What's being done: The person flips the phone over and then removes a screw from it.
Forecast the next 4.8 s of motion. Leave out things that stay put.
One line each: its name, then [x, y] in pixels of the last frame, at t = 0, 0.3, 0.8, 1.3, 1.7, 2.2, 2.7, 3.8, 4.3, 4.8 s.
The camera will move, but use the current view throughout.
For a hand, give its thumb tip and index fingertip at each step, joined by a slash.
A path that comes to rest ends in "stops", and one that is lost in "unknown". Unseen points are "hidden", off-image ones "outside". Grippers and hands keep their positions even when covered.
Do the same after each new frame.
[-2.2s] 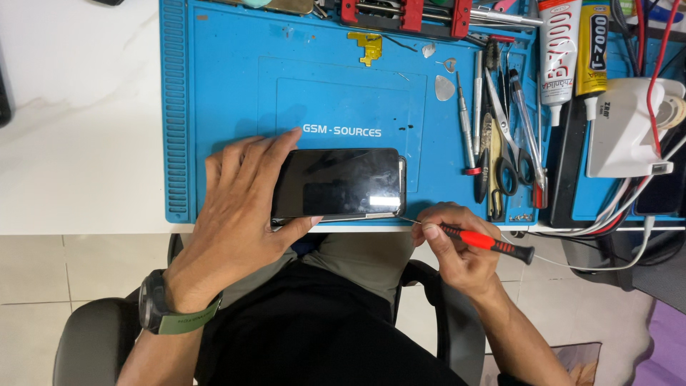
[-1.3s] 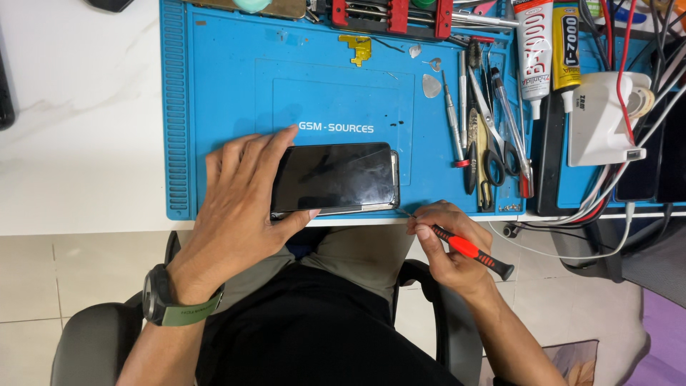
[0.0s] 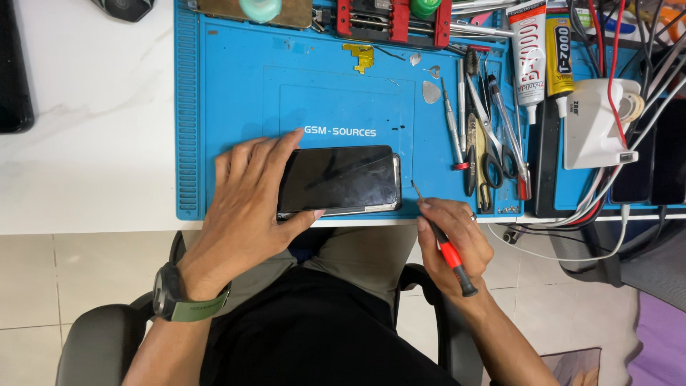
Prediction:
black smartphone with loose screen: [339, 180] [340, 180] [336, 182] [329, 185] [320, 181] [310, 176] stops
red and black screwdriver: [448, 250] [441, 191] [433, 194] [453, 213] [436, 299] [320, 253] [322, 252] stops
left hand: [322, 211]/[301, 135] [323, 211]/[301, 134] [318, 211]/[303, 134] [297, 217]/[297, 123] [280, 206]/[279, 115] [272, 192]/[262, 103] [275, 193]/[263, 103] [282, 198]/[268, 110] stops
right hand: [421, 219]/[423, 212] [415, 168]/[413, 153] [413, 174]/[407, 164] [435, 193]/[432, 188] [413, 268]/[401, 257] [285, 222]/[285, 213] [283, 222]/[289, 220] [287, 219]/[289, 222] [291, 224]/[293, 227] [289, 217]/[291, 222]

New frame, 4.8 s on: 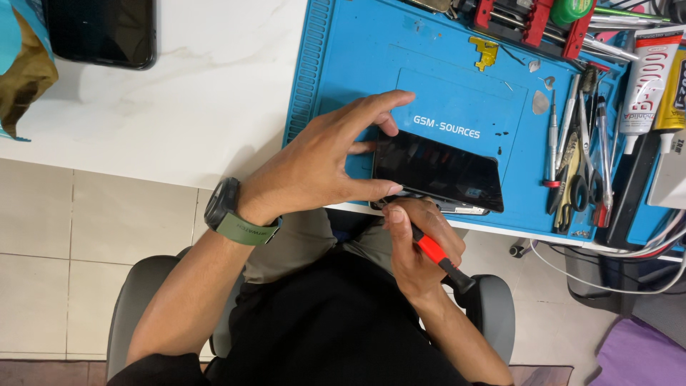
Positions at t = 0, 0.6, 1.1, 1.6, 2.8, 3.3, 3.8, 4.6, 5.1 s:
red and black screwdriver: [429, 248] [429, 251] [427, 254] [430, 256] [437, 244] [437, 239] [444, 244] [441, 242] [440, 250]
left hand: [395, 190]/[411, 100] [393, 190]/[412, 102] [396, 191]/[413, 102] [397, 190]/[407, 87] [397, 189]/[406, 89] [396, 190]/[408, 89] stops
right hand: [397, 207]/[390, 211] [400, 213]/[391, 217] [394, 220]/[391, 220] [396, 223]/[391, 225] [396, 214]/[391, 212] [398, 207]/[393, 206] [403, 213]/[395, 215] [396, 217]/[392, 215] [391, 232]/[390, 224]

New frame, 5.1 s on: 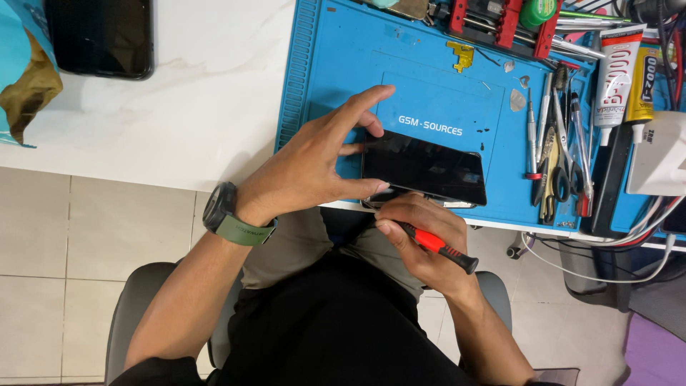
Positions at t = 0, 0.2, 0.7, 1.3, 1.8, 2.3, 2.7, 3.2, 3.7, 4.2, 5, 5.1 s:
red and black screwdriver: [427, 239] [427, 242] [426, 243] [483, 288] [455, 230] [455, 224] [451, 221] [456, 222] [454, 224] [434, 228] [440, 226] [448, 224]
right hand: [380, 224]/[379, 218] [379, 226]/[378, 220] [380, 225]/[378, 219] [443, 259]/[435, 245] [414, 219]/[407, 211] [413, 213]/[405, 210] [406, 213]/[398, 208] [411, 215]/[405, 209] [411, 216]/[404, 210] [394, 212]/[388, 209] [398, 208]/[391, 217] [408, 207]/[399, 212]

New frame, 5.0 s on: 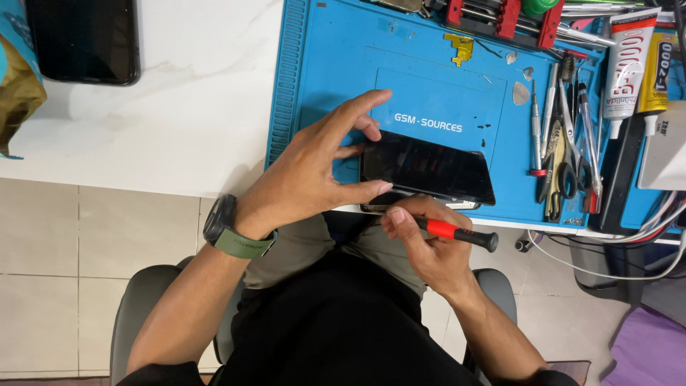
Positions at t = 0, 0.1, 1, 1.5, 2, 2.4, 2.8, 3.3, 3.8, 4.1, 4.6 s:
red and black screwdriver: [437, 228] [446, 226] [449, 235] [445, 237] [446, 238] [442, 226] [450, 218] [451, 214] [450, 214] [447, 216] [451, 230]
right hand: [394, 211]/[387, 219] [404, 209]/[396, 214] [411, 214]/[403, 219] [404, 218]/[399, 220] [405, 220]/[399, 221] [397, 215]/[389, 217] [408, 205]/[400, 209] [408, 200]/[402, 210] [408, 201]/[401, 209] [403, 201]/[398, 209] [409, 212]/[398, 213]

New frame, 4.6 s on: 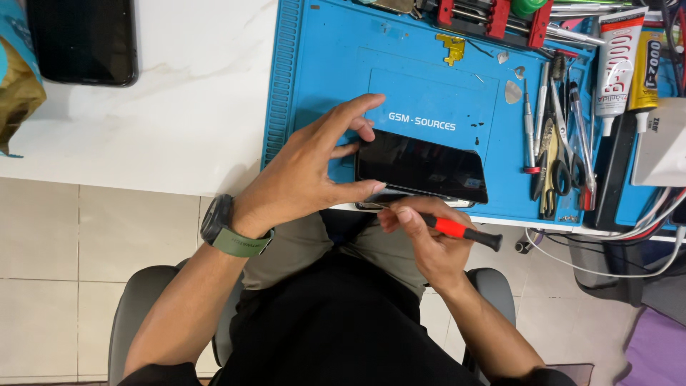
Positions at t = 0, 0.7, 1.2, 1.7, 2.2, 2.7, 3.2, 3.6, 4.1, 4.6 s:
red and black screwdriver: [446, 226] [430, 237] [380, 262] [370, 246] [402, 258] [371, 242] [572, 191] [529, 135] [525, 170] [535, 151]
right hand: [405, 209]/[394, 211] [384, 220]/[378, 216] [361, 219]/[373, 203] [358, 211]/[363, 206] [379, 222]/[385, 214] [366, 205]/[375, 204] [540, 157]/[543, 164] [504, 134]/[498, 130] [518, 173]/[509, 151] [506, 144]/[520, 153]

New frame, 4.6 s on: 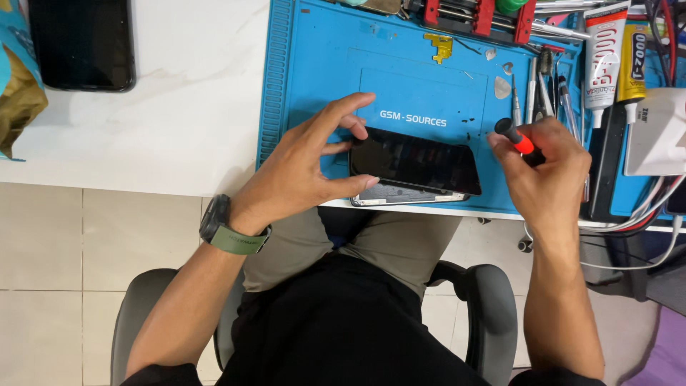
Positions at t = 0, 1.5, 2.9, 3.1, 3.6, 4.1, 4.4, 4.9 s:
black smartphone with loose screen: [414, 165] [420, 168] [398, 183] [397, 185] stops
red and black screwdriver: [523, 144] [494, 258] [406, 121] [402, 122] [399, 118] [396, 110] stops
left hand: [373, 181]/[373, 100] [369, 179]/[365, 101] [388, 230]/[373, 206] [388, 232]/[373, 204] [388, 231]/[370, 207] [389, 232]/[371, 204] stops
right hand: [495, 138]/[509, 146] [496, 222]/[487, 231] [372, 137]/[370, 141] [366, 137]/[373, 146] [366, 132]/[374, 148] [361, 123]/[371, 140] [360, 124]/[368, 138] [363, 122]/[367, 136]

